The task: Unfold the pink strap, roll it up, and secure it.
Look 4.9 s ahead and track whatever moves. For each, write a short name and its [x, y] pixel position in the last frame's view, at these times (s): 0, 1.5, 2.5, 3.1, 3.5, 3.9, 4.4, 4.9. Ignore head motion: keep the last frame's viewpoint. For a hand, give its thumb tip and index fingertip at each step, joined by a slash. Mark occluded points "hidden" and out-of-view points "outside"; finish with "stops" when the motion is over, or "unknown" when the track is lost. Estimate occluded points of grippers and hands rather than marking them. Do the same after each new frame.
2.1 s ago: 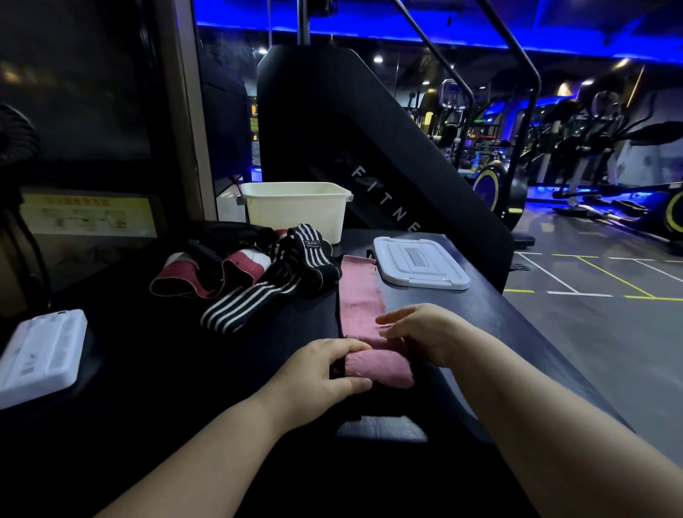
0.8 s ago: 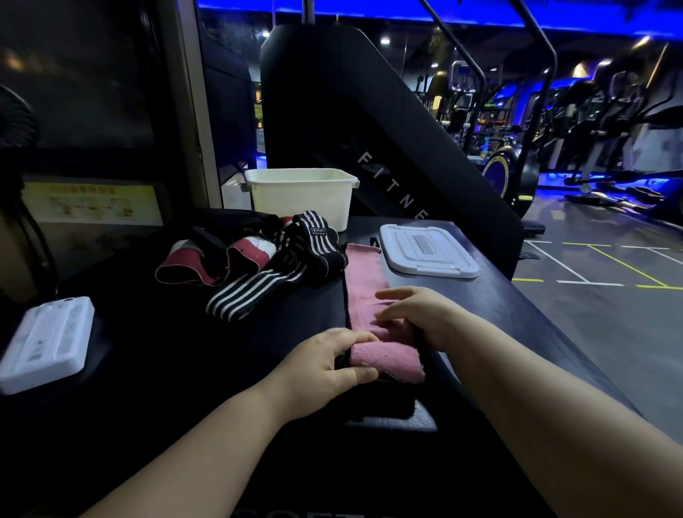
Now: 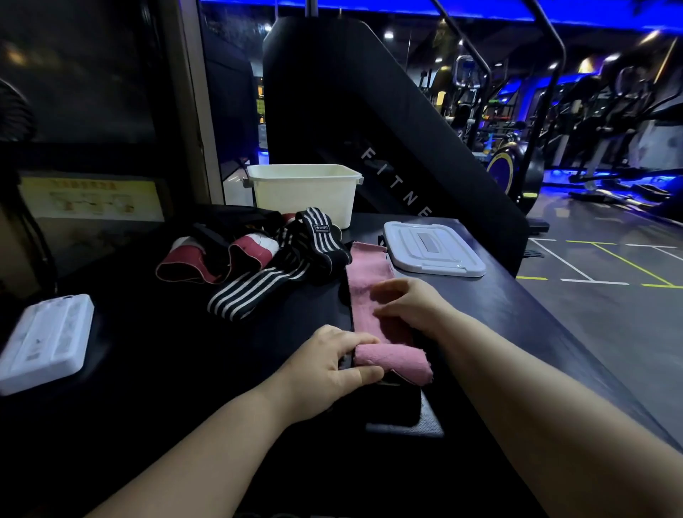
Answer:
pink wrist strap: [376, 327] [376, 299] [378, 310] stops
left hand: [382, 372]/[387, 355] [376, 319]/[380, 309] [377, 309]/[378, 309] [388, 347]/[382, 304] [379, 341]/[379, 305] [379, 341]/[373, 305] [374, 317]/[374, 303] [373, 313]/[370, 306]
right hand: [374, 317]/[370, 296] [383, 318]/[381, 311] [383, 327]/[385, 312] [381, 345]/[382, 303] [394, 361]/[387, 310] [392, 348]/[386, 306] [392, 326]/[390, 304] [396, 316]/[390, 315]

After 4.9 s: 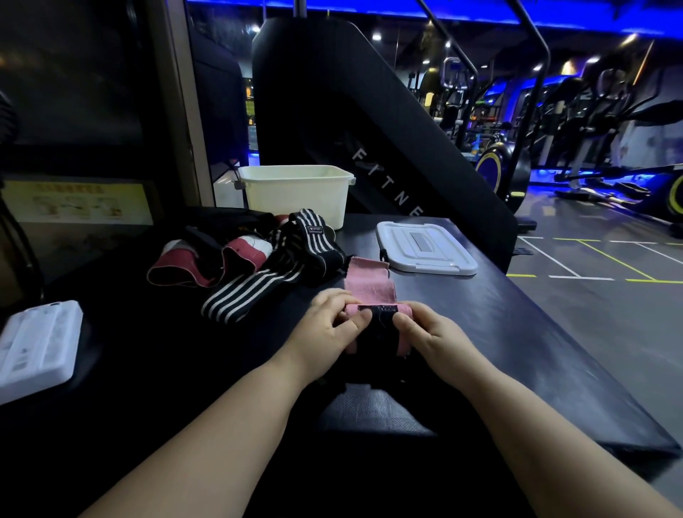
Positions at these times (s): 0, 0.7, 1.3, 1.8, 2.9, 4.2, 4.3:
left hand: [370, 313]/[366, 306] [369, 316]/[375, 303] [368, 311]/[377, 305] [367, 309]/[376, 312] [373, 295]/[381, 294] [375, 306]/[376, 303] [375, 311]/[375, 302]
right hand: [392, 316]/[386, 314] [390, 309]/[394, 325] [377, 295]/[374, 289] [379, 306]/[379, 289] [386, 297]/[376, 302] [390, 298]/[390, 309] [389, 298]/[387, 309]

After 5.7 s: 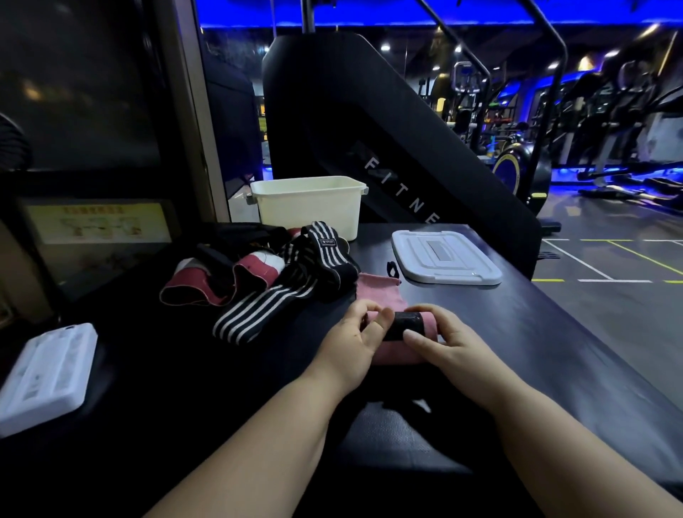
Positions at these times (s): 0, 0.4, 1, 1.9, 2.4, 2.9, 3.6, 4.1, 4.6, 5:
pink wrist strap: [398, 330] [398, 333] [398, 337] [395, 335] [395, 334] [399, 327] [409, 342] [412, 335] [409, 327] [393, 324]
left hand: [392, 307]/[388, 315] [392, 313]/[390, 304] [391, 321]/[390, 300] [380, 308]/[374, 306] [388, 321]/[376, 294] [390, 328]/[384, 293] [400, 307]/[389, 304] [394, 325]/[359, 321] [381, 318]/[375, 304] [390, 306]/[378, 285]
right hand: [400, 332]/[400, 311] [402, 326]/[403, 310] [401, 319]/[403, 309] [392, 349]/[393, 311] [390, 333]/[398, 314] [397, 333]/[404, 312] [404, 318]/[427, 332] [411, 312]/[428, 308] [400, 336]/[408, 306] [382, 340]/[398, 283]

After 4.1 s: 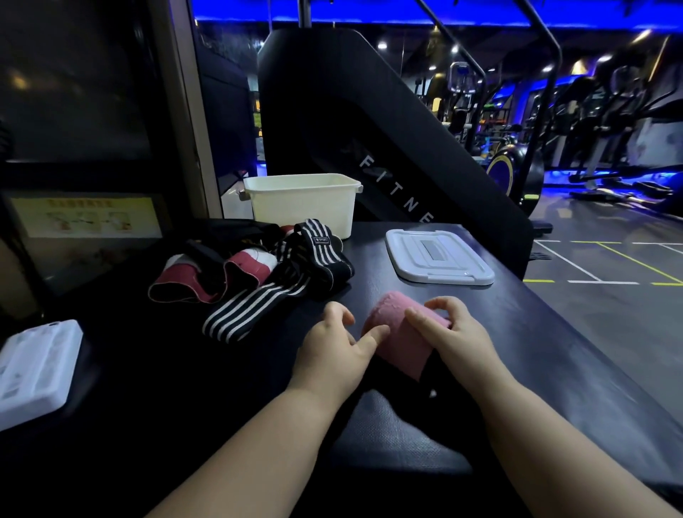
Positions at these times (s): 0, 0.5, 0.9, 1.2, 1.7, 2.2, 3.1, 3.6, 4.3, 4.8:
pink wrist strap: [404, 334] [401, 326] [386, 323] [383, 331] [384, 331] [382, 334] [382, 343] stops
left hand: [387, 324]/[352, 320] [373, 317]/[367, 303] [383, 305]/[371, 284] [382, 313]/[382, 288] [394, 338]/[387, 301] [398, 347]/[386, 302] [399, 372]/[391, 308] [400, 376]/[401, 319] [405, 377]/[401, 317] [407, 371]/[391, 312]
right hand: [403, 312]/[421, 307] [392, 336]/[400, 305] [373, 340]/[391, 282] [375, 356]/[408, 277] [374, 363]/[401, 307] [386, 370]/[397, 313] [411, 314]/[408, 302] [402, 319]/[393, 318] [427, 299]/[426, 316] [424, 296]/[430, 320]

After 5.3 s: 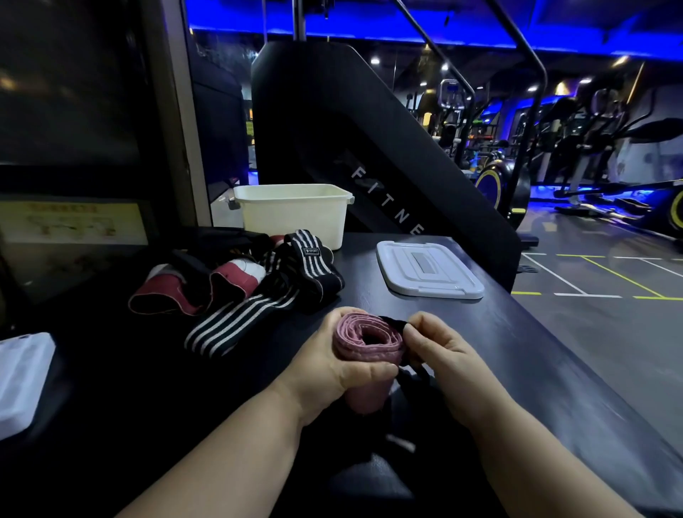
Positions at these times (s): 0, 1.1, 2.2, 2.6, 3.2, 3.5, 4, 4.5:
left hand: [395, 381]/[373, 322] [400, 379]/[372, 328] [389, 371]/[367, 314] [392, 362]/[368, 318] [382, 340]/[360, 302] [390, 344]/[362, 306] [376, 352]/[374, 325] [379, 343]/[374, 322]
right hand: [396, 331]/[407, 347] [405, 361]/[411, 352] [392, 340]/[402, 349] [392, 340]/[399, 348] [389, 357]/[393, 345] [384, 354]/[394, 344] [384, 357]/[393, 342] [385, 361]/[385, 340]

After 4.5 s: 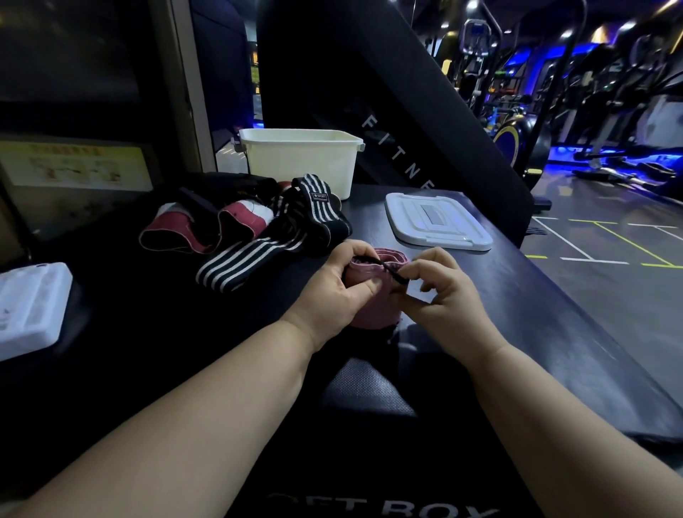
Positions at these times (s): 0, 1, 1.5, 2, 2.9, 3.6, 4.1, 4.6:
left hand: [386, 279]/[382, 258] [385, 276]/[384, 260] [393, 278]/[388, 258] [378, 276]/[385, 263] [377, 276]/[380, 265] [367, 278]/[366, 266] [363, 288]/[356, 273] [377, 293]/[369, 251]
right hand: [390, 299]/[393, 277] [384, 295]/[396, 276] [387, 291]/[393, 282] [394, 289]/[404, 273] [392, 287]/[387, 270] [396, 293]/[381, 276] [389, 298]/[403, 250] [386, 292]/[387, 256]

